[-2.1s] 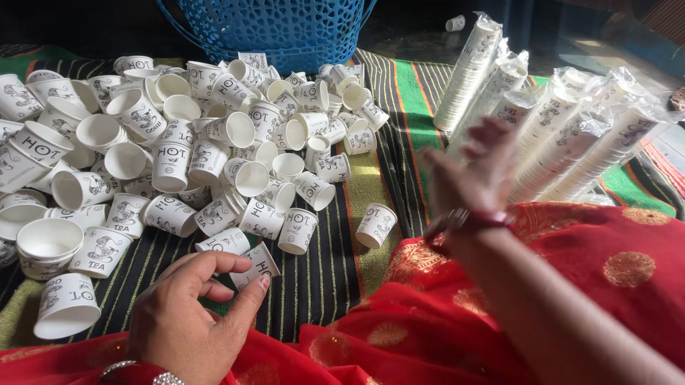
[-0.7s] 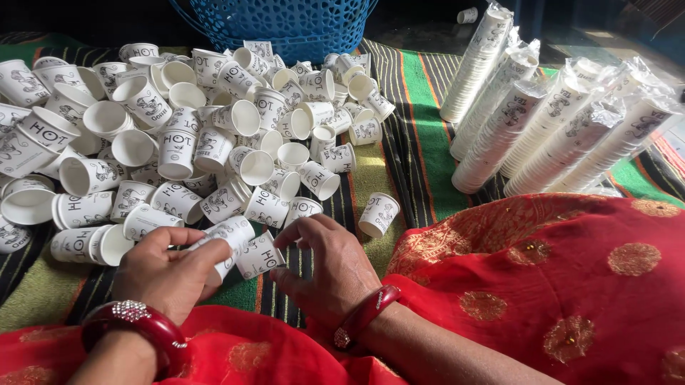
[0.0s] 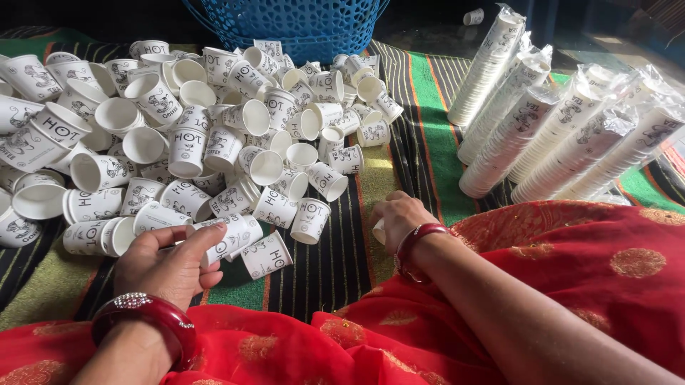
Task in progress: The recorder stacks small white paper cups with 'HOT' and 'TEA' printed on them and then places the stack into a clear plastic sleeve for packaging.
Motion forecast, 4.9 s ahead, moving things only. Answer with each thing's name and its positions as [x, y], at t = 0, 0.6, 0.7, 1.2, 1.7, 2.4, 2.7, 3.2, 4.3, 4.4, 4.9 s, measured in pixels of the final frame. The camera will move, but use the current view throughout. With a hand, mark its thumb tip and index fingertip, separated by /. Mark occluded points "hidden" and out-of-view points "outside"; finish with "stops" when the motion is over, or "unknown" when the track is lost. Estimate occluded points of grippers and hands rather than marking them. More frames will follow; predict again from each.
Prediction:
stack of white paper cups: [217, 240] [229, 236] [230, 232] [245, 232] [256, 235] [208, 213] [218, 216] [223, 217] [234, 226] [236, 226] [242, 224]
white printed paper cup: [267, 256] [267, 256] [267, 256] [267, 256] [267, 256] [267, 256] [267, 268] [281, 256] [276, 202] [274, 204] [258, 214]
white printed paper cup: [381, 230] [330, 194] [320, 194] [293, 204] [279, 217] hidden hidden hidden hidden hidden hidden
left hand: [222, 228]/[194, 236] [219, 224]/[207, 230] [212, 222]/[209, 226] [233, 220]/[239, 221] [240, 223]/[248, 221] [185, 204]/[187, 203] [198, 206]/[199, 210] [202, 209]/[197, 214] [222, 209]/[230, 210] [223, 209]/[233, 210] [224, 211]/[226, 208]
right hand: [390, 247]/[369, 223] [309, 217]/[335, 178] [307, 208]/[333, 175] [295, 214]/[315, 180] [279, 228]/[297, 191] [280, 284]/[263, 215] [266, 287]/[243, 245] [274, 273]/[273, 242] [280, 209]/[303, 180] [281, 209]/[299, 177] [266, 222]/[278, 189]

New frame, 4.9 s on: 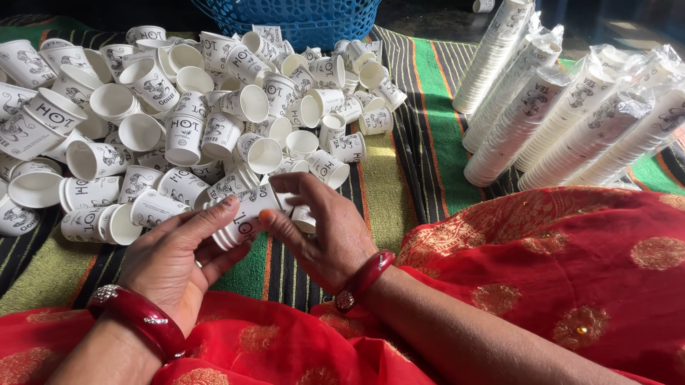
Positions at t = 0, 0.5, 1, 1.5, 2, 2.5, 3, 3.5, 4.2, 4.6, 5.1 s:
stack of white paper cups: [242, 218] [234, 216] [231, 217] [231, 218] [237, 220] [242, 221] [242, 220] [248, 214] [231, 193] stops
white printed paper cup: [305, 218] [305, 218] [291, 224] [309, 206] [321, 172] [314, 175] [287, 182] [259, 199] hidden hidden hidden
white printed paper cup: [269, 198] [269, 198] [269, 198] [269, 198] [269, 198] [269, 198] [269, 198] [269, 198] [269, 198] [256, 226] [280, 186]
left hand: [224, 205]/[226, 202] [215, 203]/[206, 206] [214, 203]/[208, 206] [211, 204]/[204, 210] [220, 209]/[212, 211] [227, 212]/[225, 217] [227, 207]/[230, 210] [225, 202]/[229, 206] [199, 188]/[212, 194] stops
right hand: [266, 216]/[279, 182] [300, 217]/[306, 173] [294, 243]/[282, 201] [304, 235]/[308, 194] [296, 183]/[320, 171] [305, 179]/[326, 167] [285, 194]/[307, 165] [264, 210]/[277, 181] [278, 245]/[264, 190] [259, 244]/[257, 198] [272, 197]/[304, 169]

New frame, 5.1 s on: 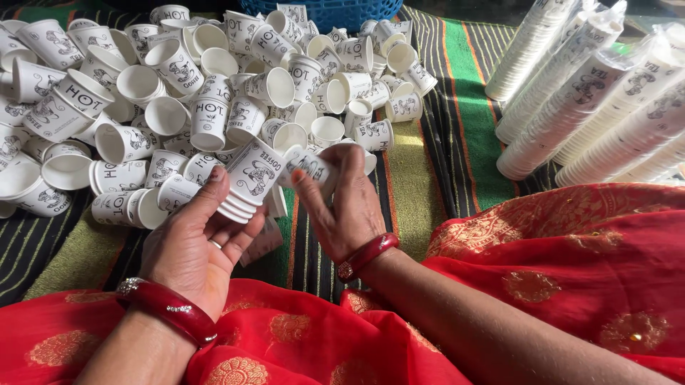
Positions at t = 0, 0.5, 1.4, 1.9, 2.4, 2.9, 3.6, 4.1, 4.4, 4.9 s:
stack of white paper cups: [249, 180] [253, 182] [268, 190] [278, 181] [289, 186] [284, 185] [269, 181] [268, 183] [268, 186] [273, 190]
white printed paper cup: [308, 170] [315, 150] [283, 167] hidden hidden hidden hidden hidden hidden hidden
white printed paper cup: hidden hidden hidden hidden hidden hidden [325, 175] [345, 139] [325, 147] [294, 170]
left hand: [216, 174]/[227, 180] [220, 177]/[231, 180] [237, 182]/[250, 181] [240, 176]/[260, 182] [253, 175]/[265, 182] [244, 175]/[263, 182] [231, 176]/[248, 181] [233, 177]/[244, 182] [236, 178]/[246, 182] [240, 178]/[255, 182]
right hand: [291, 184]/[324, 155] [320, 153]/[346, 121] [294, 174]/[301, 141] [310, 182]/[323, 179] [288, 222]/[294, 202] [275, 215]/[294, 179] [305, 199]/[335, 160] [340, 135]/[368, 124] [319, 150]/[348, 140] [288, 174]/[320, 160]

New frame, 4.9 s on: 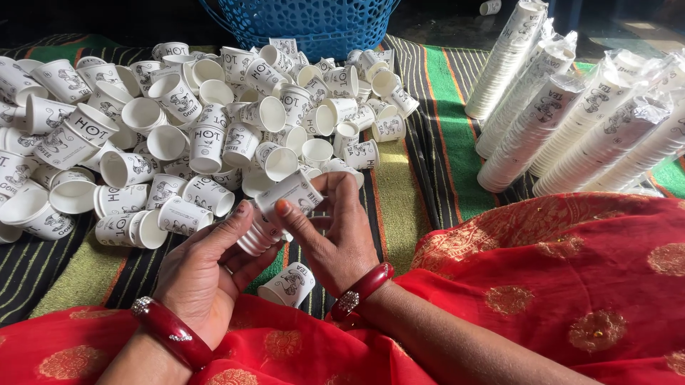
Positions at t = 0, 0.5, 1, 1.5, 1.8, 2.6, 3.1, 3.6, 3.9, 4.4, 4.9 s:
stack of white paper cups: [270, 218] [264, 209] [260, 208] [263, 209] [263, 209] [263, 209] [269, 217] [266, 217] [259, 205] [267, 206] [267, 203]
white printed paper cup: [287, 286] [287, 286] [287, 286] [285, 283] [281, 274] [328, 190] [324, 182] [281, 200] hidden hidden hidden
white printed paper cup: [285, 225] [285, 225] [285, 225] [285, 225] [285, 225] [285, 225] [285, 225] [285, 225] [285, 225] [286, 230] [335, 199]
left hand: [239, 209]/[253, 211] [229, 207]/[232, 211] [224, 207]/[232, 210] [227, 207]/[234, 210] [227, 207]/[235, 210] [227, 208]/[236, 212] [238, 212]/[243, 215] [232, 208]/[246, 212] [220, 203]/[234, 207] [227, 202]/[238, 205] [228, 202]/[237, 205]
right hand: [284, 205]/[313, 189] [265, 237]/[311, 187] [280, 265]/[323, 232] [272, 284]/[318, 262] [266, 294]/[292, 251] [332, 179]/[355, 182] [333, 174]/[345, 174] [291, 203]/[307, 191] [304, 207]/[312, 208] [270, 259]/[282, 222] [306, 222]/[334, 194]

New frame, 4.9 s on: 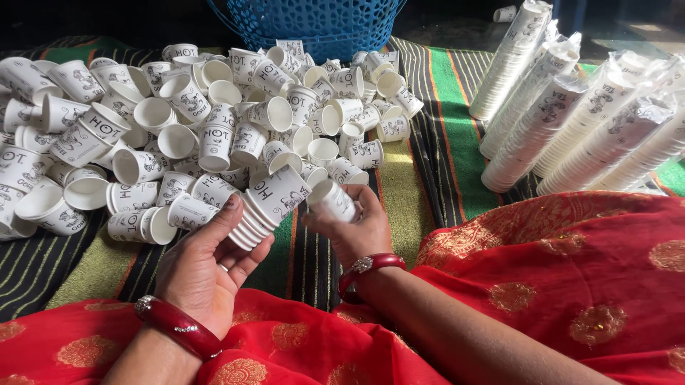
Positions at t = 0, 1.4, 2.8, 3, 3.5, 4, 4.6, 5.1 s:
white printed paper cup: [333, 202] [291, 192] hidden hidden hidden hidden hidden hidden
white printed paper cup: [348, 173] [348, 173] [354, 187] [352, 193] [355, 176] [344, 167] [317, 181] hidden
right hand: [306, 225]/[333, 197] [289, 201]/[305, 170] [341, 202]/[369, 179] [345, 213]/[366, 178] [330, 192]/[361, 173] [339, 164]/[367, 155] [312, 182]/[338, 163] [336, 155]/[350, 158]

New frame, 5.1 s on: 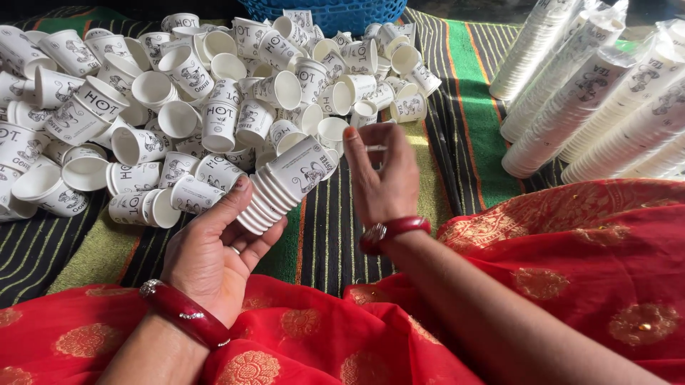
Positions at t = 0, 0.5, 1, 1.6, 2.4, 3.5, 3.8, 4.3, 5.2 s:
stack of white paper cups: [284, 185] [285, 184] [288, 188] [282, 189] [283, 190] [279, 196] [287, 188] [294, 182] [298, 184]
white printed paper cup: [379, 133] [379, 133] [369, 144] [384, 139] [351, 145] [321, 160] [307, 170] hidden hidden
left hand: [239, 184]/[251, 188] [240, 184]/[254, 189] [243, 186]/[252, 191] [241, 188]/[249, 192] [239, 186]/[248, 190] [243, 184]/[254, 186] [243, 184]/[257, 187] [246, 181]/[260, 186] [254, 183]/[267, 189]
right hand: [345, 133]/[359, 137] [366, 163]/[389, 147] [359, 165]/[375, 143] [357, 160]/[399, 125] [349, 143]/[348, 145] [317, 163]/[320, 159] [321, 159]/[314, 164] [381, 128]/[419, 90] [385, 100]/[400, 102]

